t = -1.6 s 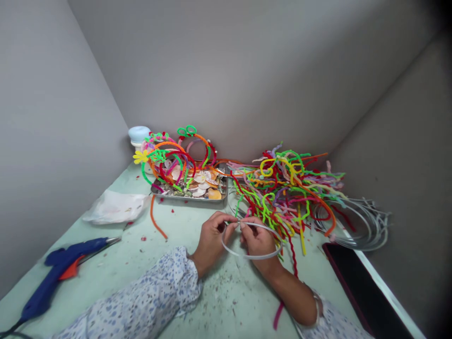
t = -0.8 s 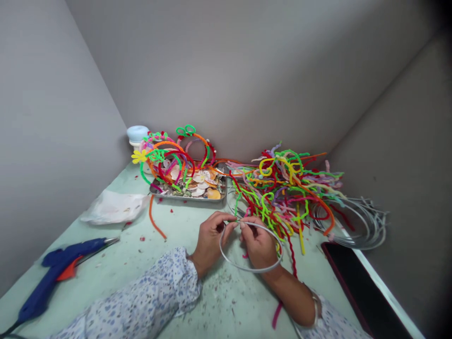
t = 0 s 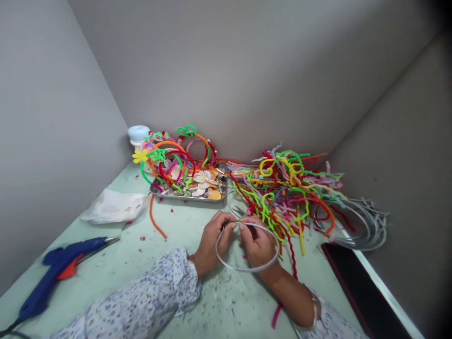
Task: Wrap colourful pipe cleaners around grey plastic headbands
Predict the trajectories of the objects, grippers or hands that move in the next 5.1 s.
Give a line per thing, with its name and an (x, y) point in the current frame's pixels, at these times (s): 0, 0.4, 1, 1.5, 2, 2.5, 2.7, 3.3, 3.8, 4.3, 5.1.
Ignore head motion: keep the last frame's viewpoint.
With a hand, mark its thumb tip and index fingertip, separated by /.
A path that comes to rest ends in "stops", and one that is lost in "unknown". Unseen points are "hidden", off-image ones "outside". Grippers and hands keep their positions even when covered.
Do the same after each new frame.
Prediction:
grey plastic headband: (249, 270) (232, 221) (233, 213) (220, 212) (217, 209) (215, 209) (218, 210) (241, 189) (242, 191) (241, 187) (243, 183)
green pipe cleaner: (238, 224) (237, 224) (235, 223) (236, 222) (235, 222) (235, 224) (239, 233) (240, 236) stops
left hand: (235, 222)/(237, 224) (235, 219)/(232, 222) (237, 219)/(234, 216) (236, 218)/(235, 215) (234, 217)/(233, 214) (232, 217)/(231, 213) (234, 221)/(233, 217) (235, 223)/(236, 223) (238, 224)/(238, 223) (237, 223)/(236, 223) (235, 222)/(235, 219)
right hand: (242, 226)/(239, 223) (247, 223)/(243, 217) (240, 225)/(235, 223) (237, 227)/(237, 221) (237, 225)/(236, 225) (245, 225)/(239, 226) (251, 220)/(245, 215) (247, 218)/(241, 219) stops

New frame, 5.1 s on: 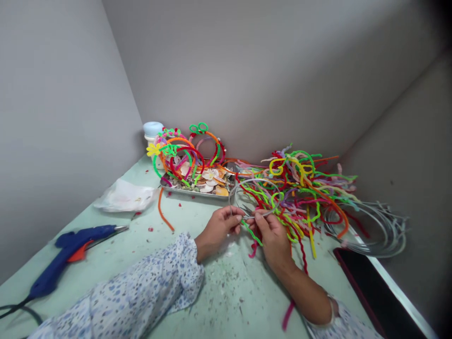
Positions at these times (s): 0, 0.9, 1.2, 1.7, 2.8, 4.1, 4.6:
grey plastic headband: (253, 180) (256, 180) (255, 186) (252, 195) (250, 209) (252, 215) (246, 217)
green pipe cleaner: (251, 234) (249, 225) (251, 221) (243, 212) (243, 215) (245, 207) (244, 210)
left hand: (244, 217)/(244, 216) (246, 223)/(244, 215) (248, 222)/(245, 216) (246, 220)/(240, 217) (246, 219)/(241, 221) (246, 218)/(238, 223) (242, 221)/(236, 223)
right hand: (256, 214)/(253, 214) (258, 213)/(254, 214) (257, 213)/(254, 215) (256, 215)/(252, 214) (256, 214)/(250, 217) (255, 216)/(249, 221) (253, 219)/(247, 222)

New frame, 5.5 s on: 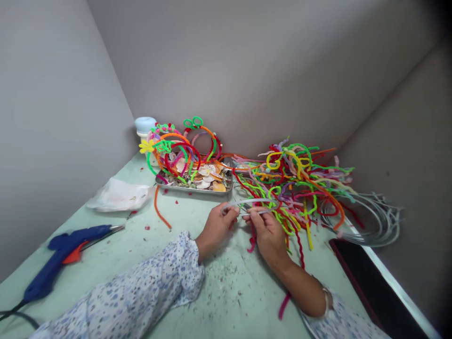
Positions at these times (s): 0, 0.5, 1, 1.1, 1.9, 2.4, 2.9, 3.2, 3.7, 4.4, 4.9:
grey plastic headband: (249, 201) (247, 197) (251, 191) (252, 201) (246, 183) (245, 192) (246, 192) (246, 192) (248, 199) (250, 203) (250, 203)
green pipe cleaner: (241, 208) (243, 206) (243, 204) (243, 208) (243, 212) (243, 214) (243, 214) (244, 216) (245, 223) (247, 229) (248, 230)
left hand: (241, 209)/(236, 220) (241, 208)/(235, 220) (240, 215)/(238, 212) (240, 215)/(240, 212) (242, 214)/(244, 211) (242, 214)/(244, 212) (242, 214)/(244, 213) (241, 214)/(244, 215) (242, 216)/(243, 220) stops

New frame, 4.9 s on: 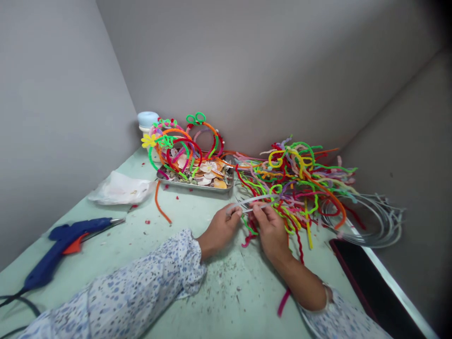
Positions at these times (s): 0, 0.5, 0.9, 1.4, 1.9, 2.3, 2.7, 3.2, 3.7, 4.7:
grey plastic headband: (251, 200) (253, 196) (254, 196) (255, 194) (261, 216) (259, 206) (261, 201) (260, 203) (260, 213) (259, 223)
green pipe cleaner: (249, 227) (248, 227) (248, 227) (249, 226) (244, 216) (246, 220) (246, 217) (246, 215) (245, 210) (242, 207)

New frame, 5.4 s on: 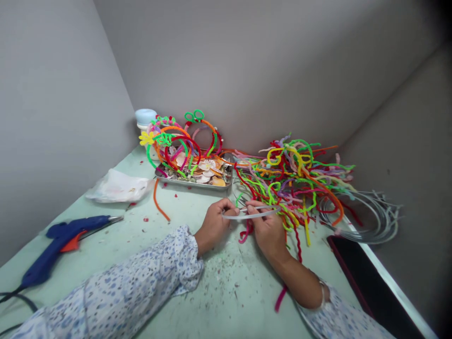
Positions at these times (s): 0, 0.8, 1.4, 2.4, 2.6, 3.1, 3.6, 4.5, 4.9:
grey plastic headband: (249, 217) (249, 218) (250, 217) (259, 222) (259, 223) (259, 222) (259, 222) (257, 226) (257, 225)
green pipe cleaner: (238, 202) (238, 202) (239, 201) (240, 200) (240, 200) (240, 201) (240, 203) (243, 220) (240, 219)
left hand: (240, 210)/(235, 215) (239, 207)/(235, 215) (238, 206)/(235, 216) (240, 210)/(241, 208) (241, 210)/(242, 207) (241, 209)/(242, 206) (242, 208)/(244, 205) (239, 209)/(242, 210) (240, 210)/(241, 209)

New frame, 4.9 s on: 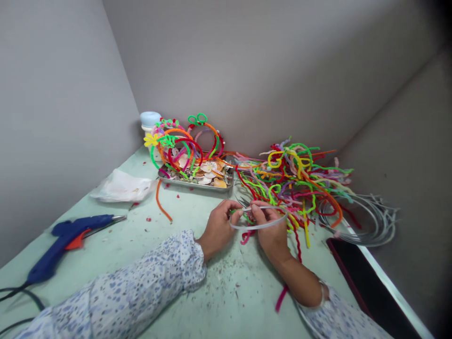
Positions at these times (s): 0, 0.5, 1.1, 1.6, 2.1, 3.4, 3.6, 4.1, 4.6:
grey plastic headband: (258, 226) (255, 219) (257, 218) (253, 211) (259, 222) (258, 219) (255, 217) (255, 215) (252, 211)
green pipe cleaner: (242, 220) (243, 222) (245, 222) (243, 220) (239, 215) (236, 210) (235, 208) (236, 205) (237, 205)
left hand: (241, 212)/(243, 211) (241, 212)/(241, 217) (243, 209)/(240, 220) (243, 211)/(239, 221) (244, 219)/(243, 218) (244, 214)/(238, 217) stops

